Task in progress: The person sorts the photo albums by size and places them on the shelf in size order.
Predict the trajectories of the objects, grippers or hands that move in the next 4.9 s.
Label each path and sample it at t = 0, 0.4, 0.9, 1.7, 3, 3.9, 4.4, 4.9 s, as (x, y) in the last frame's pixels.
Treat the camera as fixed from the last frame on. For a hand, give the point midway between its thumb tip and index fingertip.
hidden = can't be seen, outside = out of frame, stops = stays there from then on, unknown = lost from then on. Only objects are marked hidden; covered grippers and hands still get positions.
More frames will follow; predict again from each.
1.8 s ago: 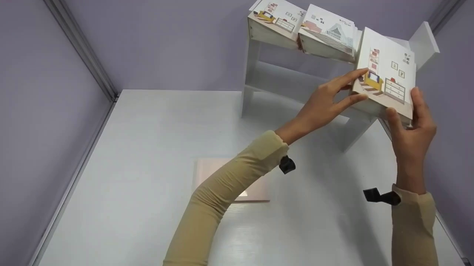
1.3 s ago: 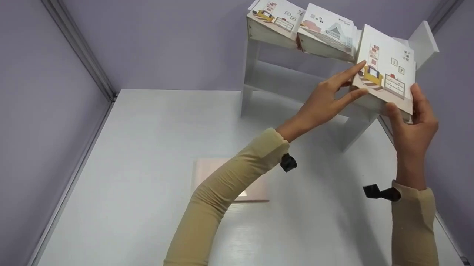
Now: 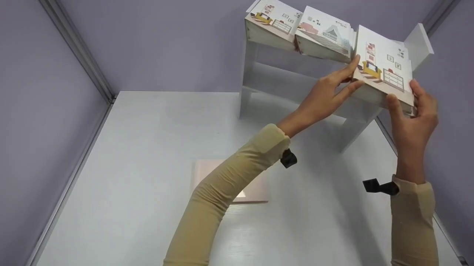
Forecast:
white photo album with yellow sofa illustration: (383, 66) (383, 64) (383, 63) (384, 59) (383, 56) stops

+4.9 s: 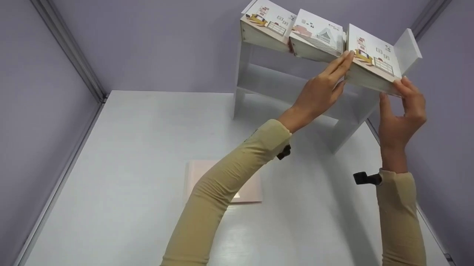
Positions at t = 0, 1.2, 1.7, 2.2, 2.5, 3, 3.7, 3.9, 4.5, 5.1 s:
white photo album with yellow sofa illustration: (374, 55) (373, 50) (372, 48) stops
left hand: (349, 68) (346, 67) (347, 63) (347, 61) (347, 60) (348, 60) (345, 67) (344, 71) (326, 81) (310, 92)
right hand: (388, 86) (389, 81) (388, 78) (389, 76) (388, 76) (388, 75) (388, 74) (386, 74) (364, 81) (332, 94)

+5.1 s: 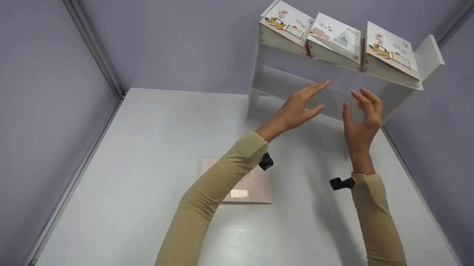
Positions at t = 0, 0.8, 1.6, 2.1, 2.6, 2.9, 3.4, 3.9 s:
left hand: (326, 94) (301, 111) (277, 124) (268, 130) (260, 136) (252, 141) (241, 150) (237, 155)
right hand: (348, 97) (313, 117) (297, 130) (292, 135) (286, 143) (281, 147) (276, 153) (275, 156)

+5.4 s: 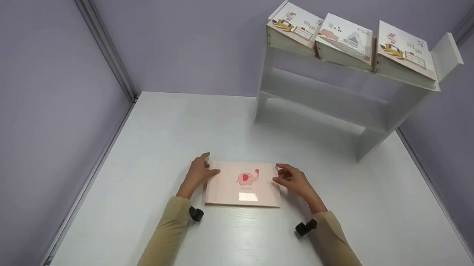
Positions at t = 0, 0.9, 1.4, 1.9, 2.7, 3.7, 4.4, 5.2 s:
pink photo album with elephant illustration: (242, 184) (246, 181) (253, 175) (257, 170) (259, 166) (262, 165) (263, 163) (268, 154)
left hand: (215, 160) (219, 165) (225, 161) (232, 159) (234, 163) (236, 164) (237, 162) (241, 152)

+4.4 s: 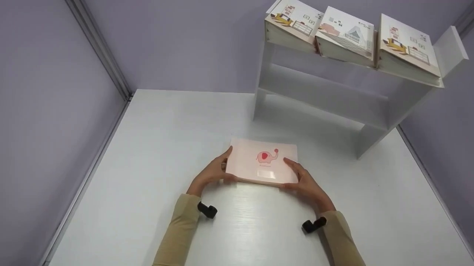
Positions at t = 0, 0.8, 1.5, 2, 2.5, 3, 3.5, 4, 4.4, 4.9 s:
pink photo album with elephant illustration: (262, 162) (268, 153) (271, 146) (275, 142) (277, 137) (281, 132) (285, 126) (290, 120) (294, 117) (295, 115)
left hand: (236, 161) (239, 150) (242, 145) (246, 141) (245, 136) (249, 131) (251, 126) (255, 119) (259, 115) (260, 112)
right hand: (282, 170) (287, 162) (292, 157) (296, 154) (298, 151) (301, 147) (304, 142) (308, 136) (312, 133) (313, 131)

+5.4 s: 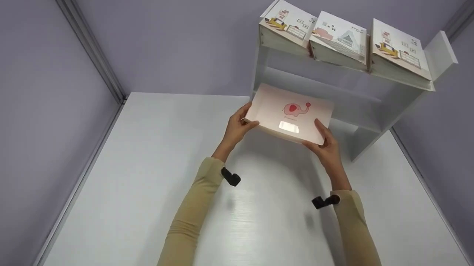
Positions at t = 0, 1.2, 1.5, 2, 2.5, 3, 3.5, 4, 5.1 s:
pink photo album with elephant illustration: (290, 115) (288, 109) (287, 108) (288, 105) (288, 103) (290, 101) (289, 99) (291, 97) (293, 95)
left hand: (256, 111) (255, 106) (254, 106) (255, 103) (255, 100) (257, 98) (257, 96) stops
right hand: (309, 130) (309, 125) (309, 124) (311, 121) (311, 119) (311, 118) (311, 116) stops

